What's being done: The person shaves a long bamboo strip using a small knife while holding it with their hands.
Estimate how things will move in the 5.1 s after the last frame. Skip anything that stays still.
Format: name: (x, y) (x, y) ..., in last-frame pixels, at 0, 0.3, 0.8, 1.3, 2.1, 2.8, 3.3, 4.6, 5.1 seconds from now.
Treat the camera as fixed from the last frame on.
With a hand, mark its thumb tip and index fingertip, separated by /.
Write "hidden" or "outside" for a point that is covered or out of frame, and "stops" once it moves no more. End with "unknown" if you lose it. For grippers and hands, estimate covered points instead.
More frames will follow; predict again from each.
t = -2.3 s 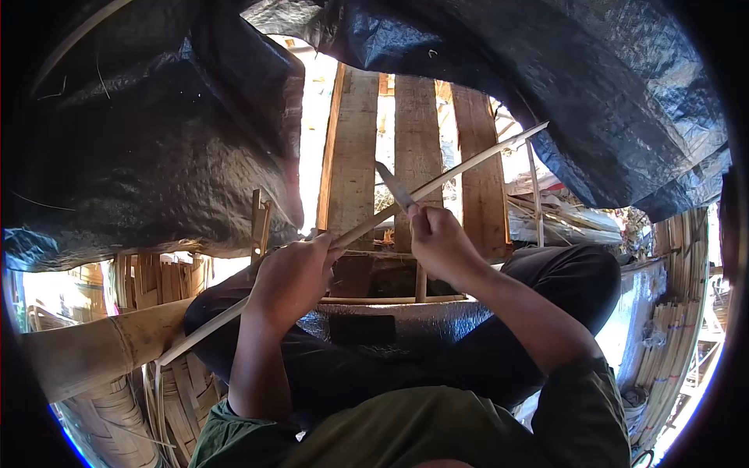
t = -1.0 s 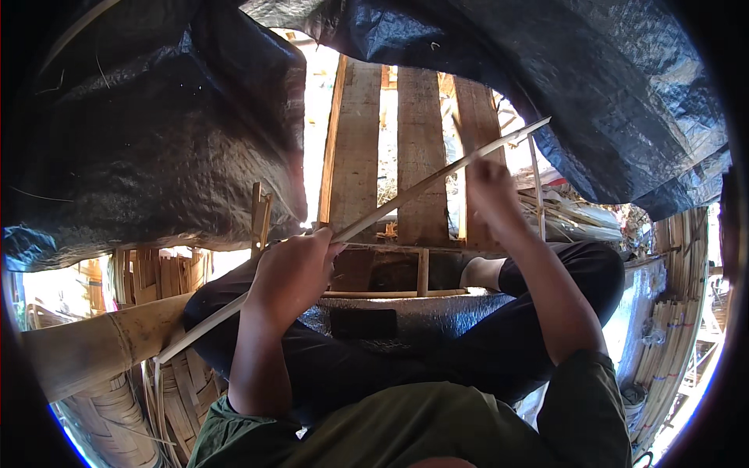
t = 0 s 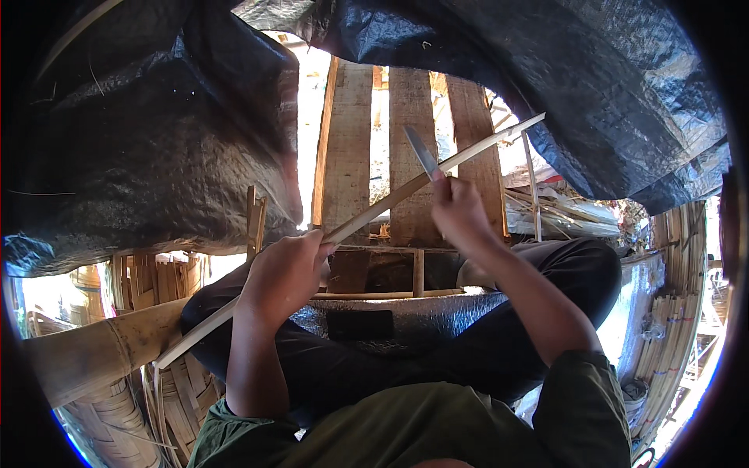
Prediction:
long bamboo strip: (351, 227) (351, 227) (355, 225) (354, 225) (361, 224) (357, 225) (359, 225) (362, 232) (366, 238)
small knife with pink handle: (428, 163) (434, 160) (429, 174) (443, 167) (460, 155) (457, 153) (447, 157) (439, 166) (440, 171)
left hand: (327, 248)/(316, 252) (326, 250)/(314, 254) (327, 247)/(316, 252) (327, 247)/(317, 250) (330, 249)/(324, 245) (327, 250)/(323, 245) (327, 252)/(323, 245) (329, 257)/(327, 248) (338, 264)/(331, 258)
right hand: (447, 168)/(445, 200) (450, 166)/(449, 194) (438, 171)/(443, 202) (443, 174)/(445, 198) (462, 155)/(464, 188) (453, 159)/(459, 192) (457, 160)/(459, 192) (443, 176)/(449, 207) (441, 189)/(440, 219)

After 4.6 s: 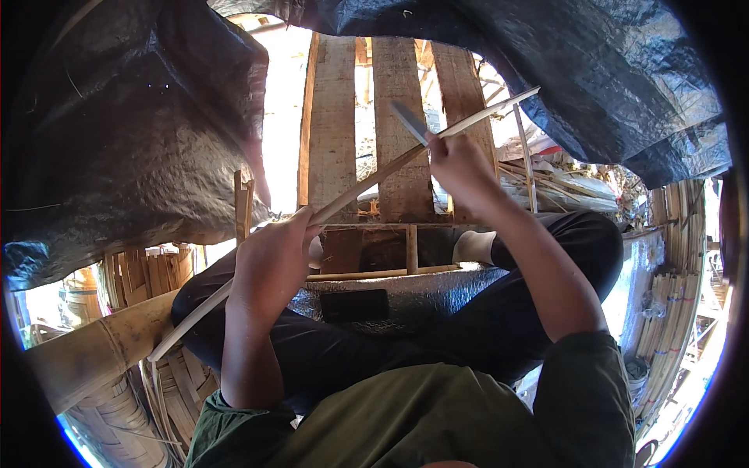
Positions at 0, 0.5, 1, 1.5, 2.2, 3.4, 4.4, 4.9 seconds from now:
long bamboo strip: (342, 202) (346, 208) (347, 211) (346, 216) (347, 216) (342, 219) (339, 216) (335, 216)
small knife with pink handle: (420, 131) (422, 136) (424, 140) (406, 167) (416, 160) (389, 170) (422, 151) (405, 154)
left hand: (309, 230)/(307, 222) (318, 236)/(312, 231) (320, 237)/(313, 233) (323, 238)/(316, 234) (318, 241)/(313, 232) (318, 241)/(311, 237) (310, 242)/(305, 236) (308, 238)/(300, 239)
right hand: (424, 140)/(434, 173) (423, 155)/(426, 187) (427, 150)/(435, 185) (424, 165)/(436, 200) (432, 160)/(440, 190) (409, 176)/(417, 195) (435, 155)/(438, 189) (415, 157)/(418, 190)

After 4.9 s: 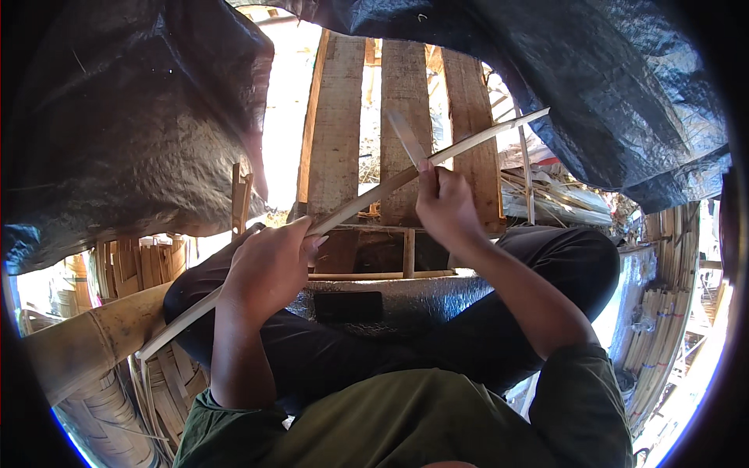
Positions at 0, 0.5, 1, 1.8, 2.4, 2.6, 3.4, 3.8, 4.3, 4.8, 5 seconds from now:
long bamboo strip: (342, 215) (336, 214) (322, 216) (286, 203) (292, 205) (302, 203) (318, 208) (319, 209) (327, 216) (332, 208) (332, 204)
small knife with pink handle: (417, 154) (441, 137) (412, 142) (354, 132) (364, 120) (371, 120) (378, 141) (403, 124) (400, 140) (409, 126) (434, 120)
left hand: (314, 237)/(305, 237) (315, 232)/(305, 233) (315, 225)/(301, 229) (276, 210)/(264, 233) (305, 200)/(283, 233) (304, 204)/(287, 225) (306, 221)/(295, 226) (307, 224)/(291, 233) (313, 219)/(301, 227) (328, 220)/(323, 212) (323, 219)/(309, 223)
right hand: (427, 158)/(427, 192) (445, 148)/(441, 178) (412, 150)/(418, 181) (360, 135)/(366, 161) (382, 130)/(385, 152) (387, 123)/(401, 147) (396, 135)/(410, 169) (414, 131)/(428, 169) (413, 141)/(424, 177) (424, 139)/(429, 162) (440, 131)/(441, 141)

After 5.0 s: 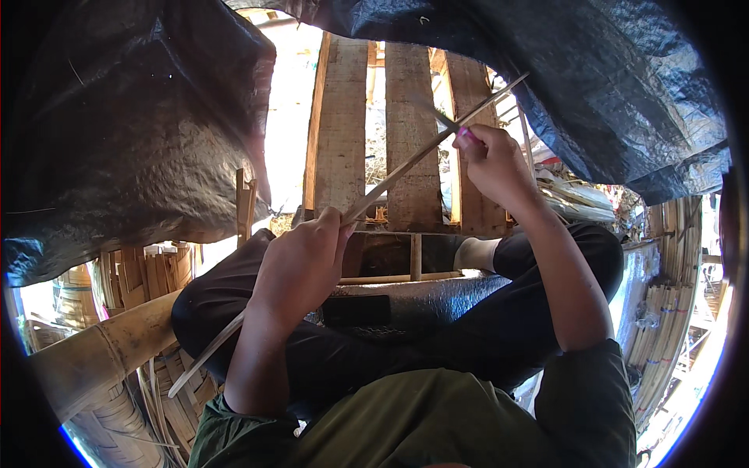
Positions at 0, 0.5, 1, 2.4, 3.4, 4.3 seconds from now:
small knife with pink handle: (451, 125) (413, 144) (405, 154) (385, 165) (403, 152) (383, 164)
right hand: (457, 136)/(457, 147) (430, 140)/(446, 179) (426, 151)/(437, 187) (405, 161)/(418, 201) (416, 156)/(423, 191) (408, 160)/(419, 197)

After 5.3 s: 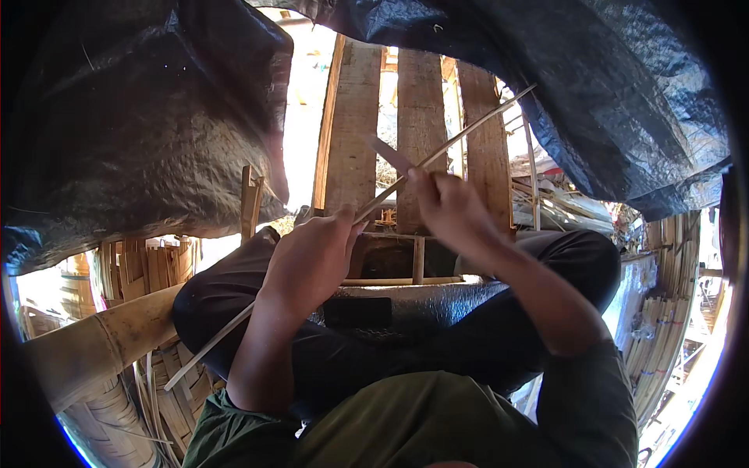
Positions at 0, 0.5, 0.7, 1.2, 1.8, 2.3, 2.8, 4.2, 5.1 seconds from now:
small knife with pink handle: (403, 165) (395, 168) (426, 140) (391, 170) (411, 159) (433, 148) (442, 139) (433, 138) (446, 131)
right hand: (419, 167)/(428, 203) (414, 168)/(425, 205) (422, 157)/(434, 198) (418, 170)/(422, 197) (434, 154)/(444, 186) (444, 141)/(462, 176) (448, 148)/(458, 179) (452, 136)/(466, 162) (455, 131)/(460, 163)

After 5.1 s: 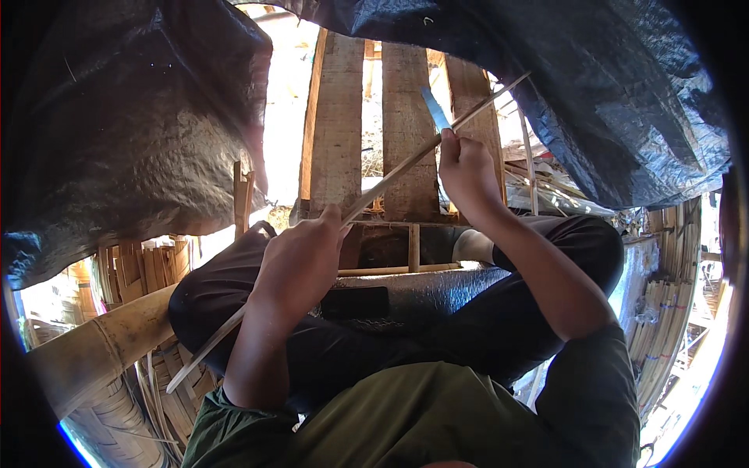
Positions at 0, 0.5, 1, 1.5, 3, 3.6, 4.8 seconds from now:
long bamboo strip: (350, 213) (350, 213) (338, 215) (330, 211) (278, 178) (282, 189) (319, 219)
small knife with pink handle: (441, 121) (473, 102) (359, 190) (421, 124) (388, 117) (377, 83) (364, 114)
left hand: (338, 232)/(327, 226) (335, 233)/(324, 229) (333, 231)/(318, 228) (328, 222)/(311, 226) (276, 192)/(266, 197) (285, 207)/(278, 220) (322, 228)/(309, 240)
right hand: (450, 121)/(457, 155) (464, 107)/(468, 139) (376, 194)/(398, 225) (421, 145)/(417, 156) (397, 123)/(411, 123) (388, 98)/(400, 102) (383, 111)/(407, 138)

